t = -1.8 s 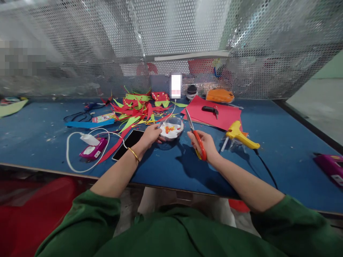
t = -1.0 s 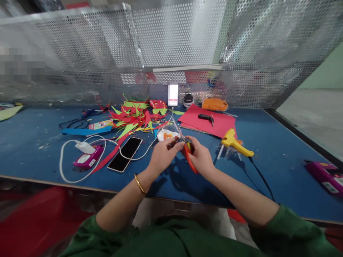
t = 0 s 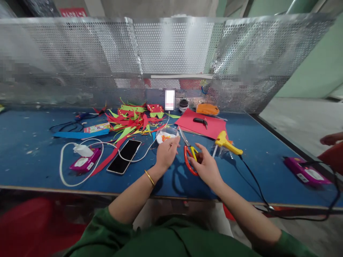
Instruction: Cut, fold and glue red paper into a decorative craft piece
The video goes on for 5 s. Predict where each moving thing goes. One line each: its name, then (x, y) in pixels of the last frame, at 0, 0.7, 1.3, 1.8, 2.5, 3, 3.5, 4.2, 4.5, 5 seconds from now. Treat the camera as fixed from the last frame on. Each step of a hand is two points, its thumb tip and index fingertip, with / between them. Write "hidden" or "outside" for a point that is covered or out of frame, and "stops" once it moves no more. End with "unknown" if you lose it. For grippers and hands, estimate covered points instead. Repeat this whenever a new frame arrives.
black car key: (200, 121) (200, 121) (200, 121) (199, 120) (217, 103) (239, 127) (230, 129) stops
left hand: (179, 136)/(181, 146) (180, 143)/(178, 148) (184, 146)/(182, 152) (185, 147)/(183, 152) stops
right hand: (189, 156)/(194, 144) (189, 151)/(188, 147) (207, 120)/(210, 122) (201, 119)/(204, 118) (217, 98)/(220, 99) (226, 120)/(229, 118) unknown

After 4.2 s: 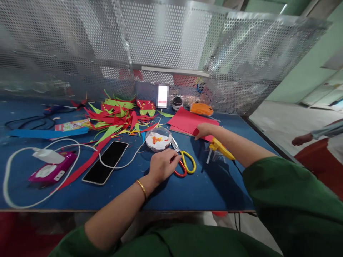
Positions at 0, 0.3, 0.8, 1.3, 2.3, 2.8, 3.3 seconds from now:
rectangular red paper sheet: hidden hidden hidden hidden hidden (161, 117) (138, 99)
red paper sheet with cut edge: (193, 124) (192, 123) (191, 123) (188, 120) (180, 114) (186, 127) (189, 130)
left hand: (179, 156)/(176, 161) (179, 155)/(177, 160) (180, 155)/(177, 161) (180, 155)/(177, 161) (177, 150)/(177, 153) (177, 110)/(178, 114) (143, 99)/(146, 95)
right hand: (194, 133)/(194, 130) (195, 133)/(196, 130) (195, 127)/(197, 124) unknown

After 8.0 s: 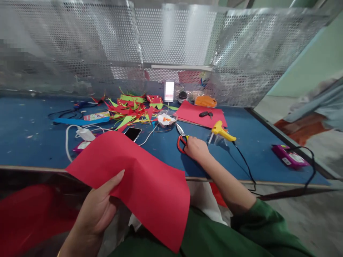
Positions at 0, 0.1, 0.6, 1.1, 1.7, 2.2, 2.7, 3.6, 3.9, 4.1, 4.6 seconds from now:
scissors with red and yellow handles: (182, 136) (183, 136) (190, 125) (193, 128) (191, 123) (194, 125) stops
rectangular red paper sheet: (137, 181) (137, 180) (140, 180) (142, 175) (143, 179) (173, 169) (182, 172) (177, 168) (175, 161) (175, 157) (173, 154)
left hand: (124, 172)/(124, 161) (125, 173)/(125, 161) (127, 174)/(126, 162) (128, 166)/(127, 155) (129, 171)/(128, 158) (151, 134)/(157, 130) (161, 151)/(163, 145) (154, 179)/(166, 171) (156, 180)/(163, 174) (154, 164)/(154, 165) (152, 152)/(149, 159)
right hand: (185, 146)/(189, 143) (184, 146)/(188, 142) (187, 135)/(190, 131) (192, 146)/(192, 141) (186, 131)/(189, 126) (180, 149)/(187, 125) (206, 159)/(195, 152) (202, 168)/(191, 159) (198, 173)/(189, 169) (193, 162)/(192, 165) (188, 148)/(196, 154)

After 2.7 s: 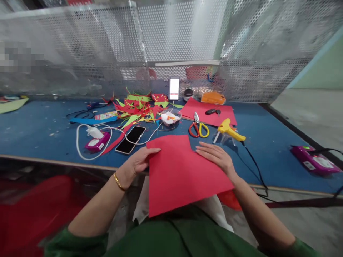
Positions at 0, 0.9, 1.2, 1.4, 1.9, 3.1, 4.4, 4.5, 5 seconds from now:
rectangular red paper sheet: (182, 172) (178, 168) (175, 160) (176, 156) (175, 153) (177, 152) (175, 150) (175, 151) (177, 152)
left hand: (162, 150)/(164, 144) (155, 177)/(167, 170) (156, 179)/(164, 173) (154, 163)/(155, 163) (154, 150)/(151, 157) (153, 148)/(147, 155) (157, 147)/(171, 143) (158, 147)/(172, 143) (165, 145)/(173, 145)
right hand: (207, 159)/(195, 152) (204, 169)/(192, 158) (199, 173)/(190, 169) (195, 162)/(194, 165) (190, 148)/(199, 154) (190, 145)/(199, 150) (192, 143)/(194, 141) stops

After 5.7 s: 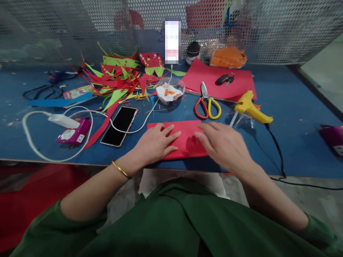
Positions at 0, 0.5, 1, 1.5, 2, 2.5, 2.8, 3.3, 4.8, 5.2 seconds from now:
rectangular red paper sheet: (183, 140) (181, 142) (182, 142) (181, 143) (182, 143) (181, 143) (181, 142) (176, 143) (175, 142) (175, 145)
left hand: (177, 147)/(179, 134) (171, 141)/(180, 133) (168, 140)/(179, 135) (161, 138)/(177, 136) (167, 139)/(178, 136) (180, 150)/(178, 134) (181, 149)/(178, 133) (160, 161)/(160, 142) (179, 180)/(179, 156) (156, 177)/(155, 158)
right hand: (195, 134)/(196, 128) (184, 181)/(187, 152) (164, 182)/(168, 152) (146, 184)/(149, 155) (155, 187)/(153, 161) (194, 181)/(201, 151) (175, 177)/(184, 148) (177, 175)/(184, 148) (186, 175)/(187, 155) (200, 164)/(197, 154)

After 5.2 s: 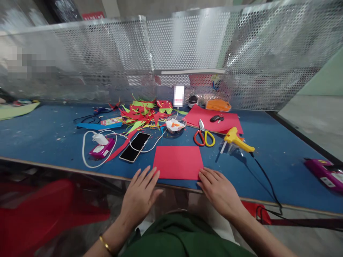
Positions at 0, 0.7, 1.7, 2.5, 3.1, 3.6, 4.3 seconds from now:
rectangular red paper sheet: (178, 163) (181, 158) (187, 161) (182, 157) (181, 172) (181, 166) (180, 155)
left hand: (161, 188)/(161, 172) (177, 162)/(176, 163) (153, 147)/(153, 149) (164, 156)/(164, 152) (165, 158)/(167, 156) (180, 198)/(184, 170) (179, 164)/(176, 167)
right hand: (198, 181)/(197, 173) (195, 160)/(196, 162) (208, 152)/(207, 151) (214, 154)/(207, 151) (211, 169)/(198, 164) (206, 173)/(199, 169) (207, 168)/(206, 170)

